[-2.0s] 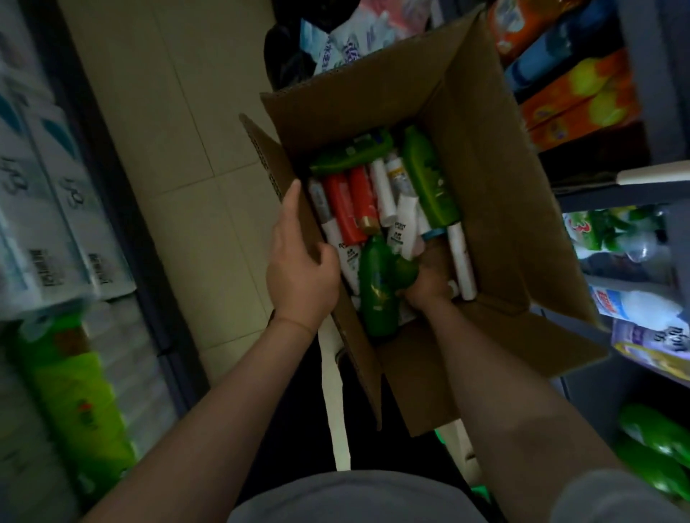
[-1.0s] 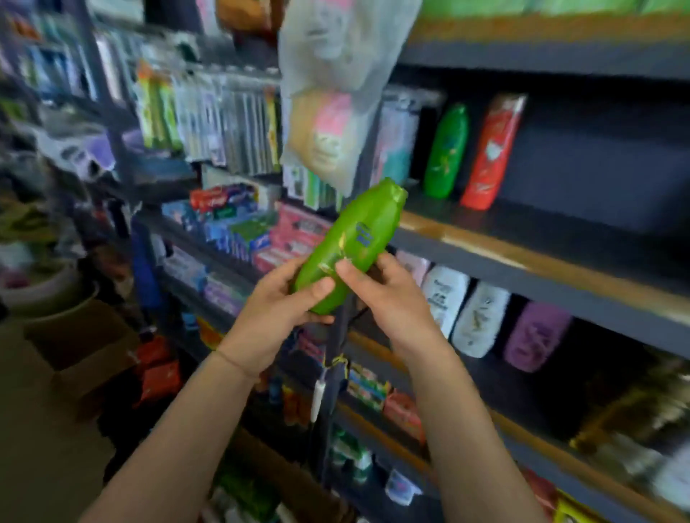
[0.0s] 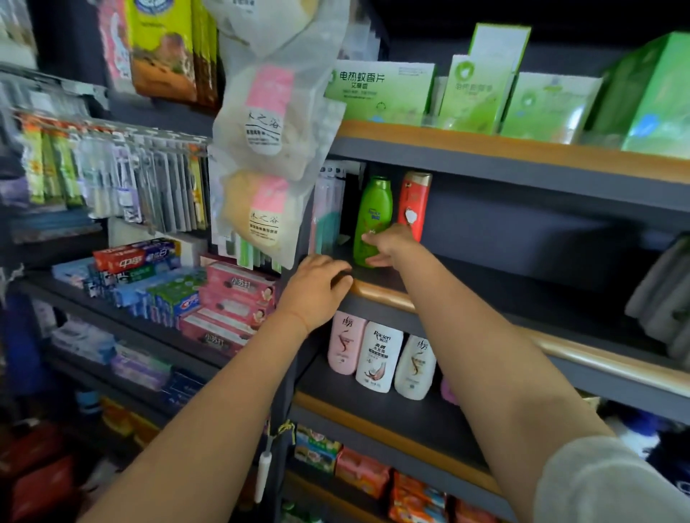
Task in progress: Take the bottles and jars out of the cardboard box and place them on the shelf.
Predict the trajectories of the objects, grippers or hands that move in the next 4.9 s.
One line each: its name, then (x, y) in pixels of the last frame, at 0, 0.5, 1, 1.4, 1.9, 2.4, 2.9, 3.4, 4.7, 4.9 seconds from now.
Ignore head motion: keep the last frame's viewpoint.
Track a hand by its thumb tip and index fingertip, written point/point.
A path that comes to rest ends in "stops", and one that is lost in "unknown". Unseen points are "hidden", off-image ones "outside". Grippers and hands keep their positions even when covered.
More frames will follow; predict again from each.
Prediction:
light green shampoo bottle: (373, 221) (368, 217) (367, 255) stops
dark green shampoo bottle: outside outside outside outside outside outside outside (367, 411) (462, 380) (463, 378)
left hand: (347, 275)/(347, 265) (345, 273)/(347, 262) (310, 315)/(316, 291) outside outside outside (185, 519)/(196, 519) (373, 423)/(368, 393) (422, 415)/(424, 411) (421, 422)/(421, 421)
right hand: (359, 238)/(373, 239) (355, 234)/(369, 240) (352, 254)/(345, 258) outside outside outside (213, 509)/outside (353, 449)/(359, 413) (447, 402)/(473, 396) (449, 399)/(478, 398)

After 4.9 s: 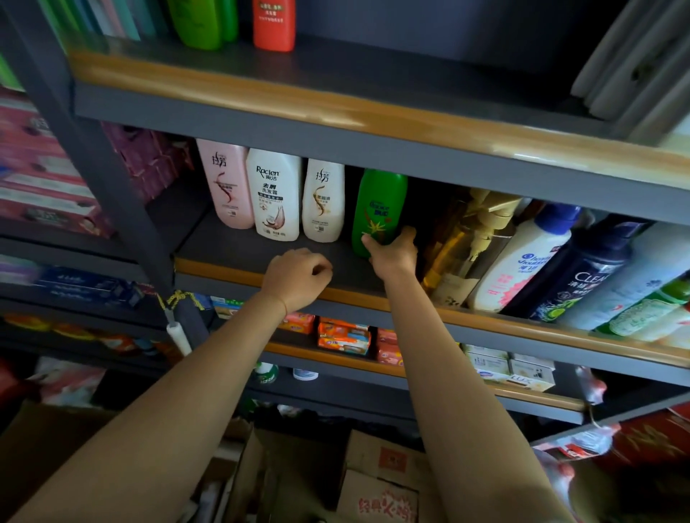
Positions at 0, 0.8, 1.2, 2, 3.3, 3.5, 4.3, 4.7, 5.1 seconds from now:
dark green shampoo bottle: (378, 210) (376, 205) (374, 203) hidden hidden hidden (369, 191) (369, 191) hidden
light green shampoo bottle: (139, 445) (139, 445) (139, 445) (139, 445) (123, 451) (96, 470) (151, 314) (379, 227) (372, 218)
left hand: (329, 265)/(331, 264) (330, 264)/(335, 261) (329, 261)/(335, 254) outside outside outside (179, 329)/(166, 292) (385, 256)/(368, 228) (380, 232)/(358, 218)
right hand: (363, 236)/(396, 229) (362, 228)/(391, 215) (360, 225)/(398, 217) (145, 517)/(153, 506) (139, 441)/(146, 450) (93, 471)/(109, 474) (153, 373)/(189, 324) (357, 266)/(382, 240) (347, 249)/(375, 232)

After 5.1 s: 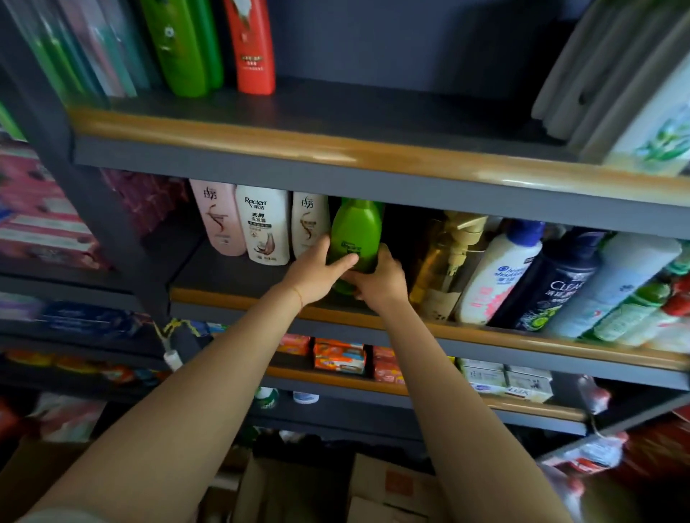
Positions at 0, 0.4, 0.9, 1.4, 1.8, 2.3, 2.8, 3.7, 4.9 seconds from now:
white Rocien bottle with green label: outside outside outside outside outside outside outside (5, 512) (127, 132)
left hand: (362, 253)/(343, 240) (337, 260)/(339, 243) (346, 260)/(351, 242) (348, 255)/(350, 234) (273, 266)/(287, 263) outside outside outside/(10, 510) (159, 146)/(157, 118)
right hand: (334, 270)/(361, 253) (348, 261)/(375, 243) (352, 255)/(375, 242) (352, 250)/(377, 235) (312, 256)/(319, 262) outside outside (41, 464)/(12, 513) (144, 176)/(140, 133)

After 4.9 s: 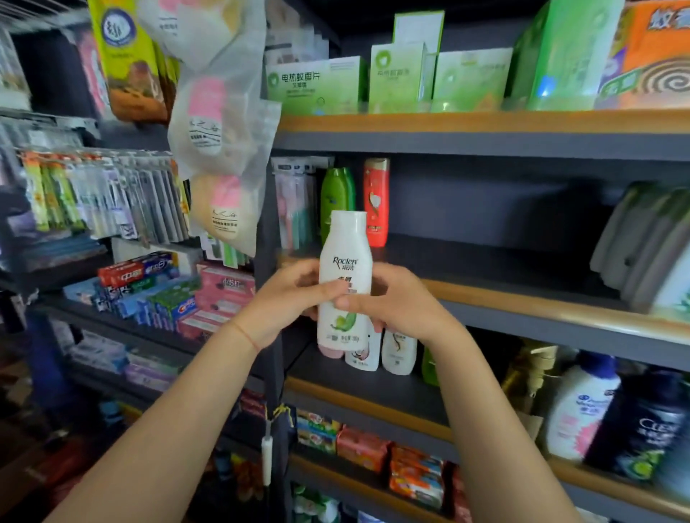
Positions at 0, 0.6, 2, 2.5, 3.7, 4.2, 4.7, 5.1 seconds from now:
white Rocien bottle with green label: (345, 280) (410, 221) (403, 204) stops
white Rocien bottle with green label: outside outside outside outside outside outside (165, 494) (337, 252)
left hand: (348, 285)/(344, 270) (384, 265)/(383, 261) (311, 276)/(319, 265) outside outside outside (153, 499)/(158, 495) (326, 277)/(327, 246)
right hand: (339, 299)/(337, 278) (403, 244)/(410, 219) (320, 255)/(323, 269) outside outside outside (178, 459)/(159, 496) (326, 278)/(329, 250)

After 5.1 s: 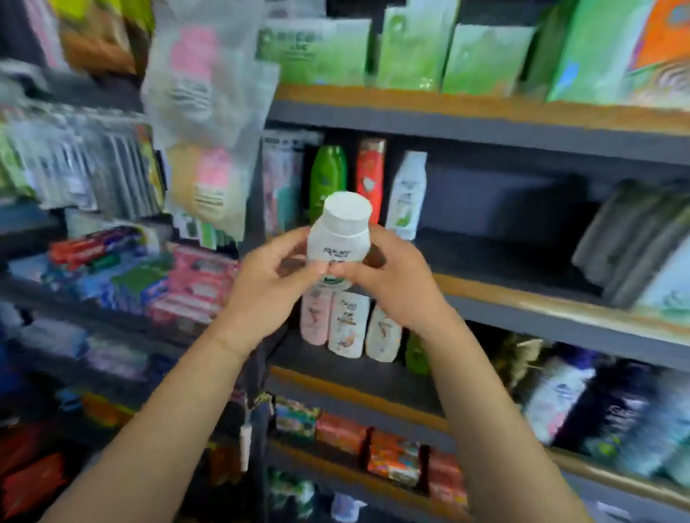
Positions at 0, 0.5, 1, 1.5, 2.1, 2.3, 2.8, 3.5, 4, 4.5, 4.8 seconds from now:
white Rocien bottle with green label: (340, 239) (420, 208) (407, 199) stops
white Pantene bottle with gold cap: outside outside outside outside outside outside outside outside (118, 484) (343, 247) (448, 196)
left hand: (327, 267)/(329, 233) (379, 250)/(382, 250) (377, 251)/(381, 250) (377, 250)/(381, 251) (245, 360)/(253, 348) outside outside outside (128, 441)/(133, 440) (338, 184)/(362, 198) (389, 255)/(387, 256)
right hand: (329, 269)/(332, 238) (412, 218)/(420, 210) (399, 205)/(412, 207) (399, 204)/(414, 206) (302, 341)/(302, 350) (225, 494)/(225, 501) outside outside (167, 457)/(148, 467) (315, 275)/(325, 231) (424, 227)/(440, 186)

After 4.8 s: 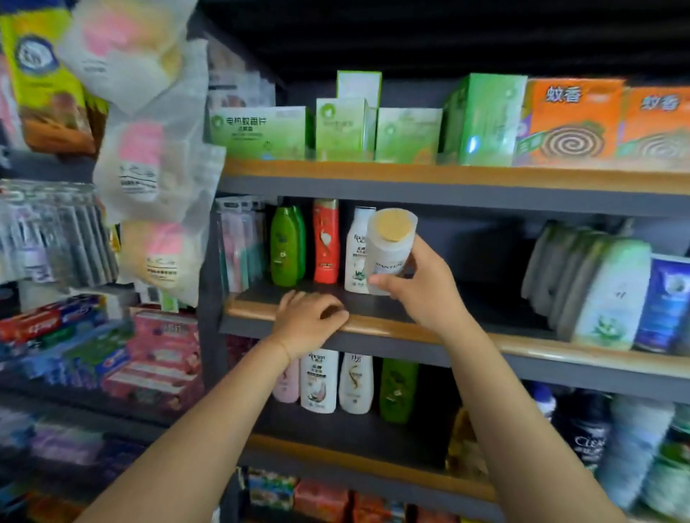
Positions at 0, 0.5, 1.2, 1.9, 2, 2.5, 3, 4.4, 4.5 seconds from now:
white Pantene bottle with gold cap: (388, 250) (409, 253) (403, 251) hidden hidden hidden hidden (438, 241) (438, 241)
white bottle with gold swirl: outside outside outside outside outside outside outside (390, 269) (390, 265)
left hand: (344, 307)/(344, 308) (348, 308)/(335, 316) (348, 309)/(337, 312) outside outside outside outside (335, 305)/(338, 302) (336, 312)/(336, 308)
right hand: (368, 281)/(378, 242) (393, 263)/(409, 248) (396, 243)/(432, 234) outside outside outside outside (373, 290)/(385, 261) (377, 287)/(386, 260)

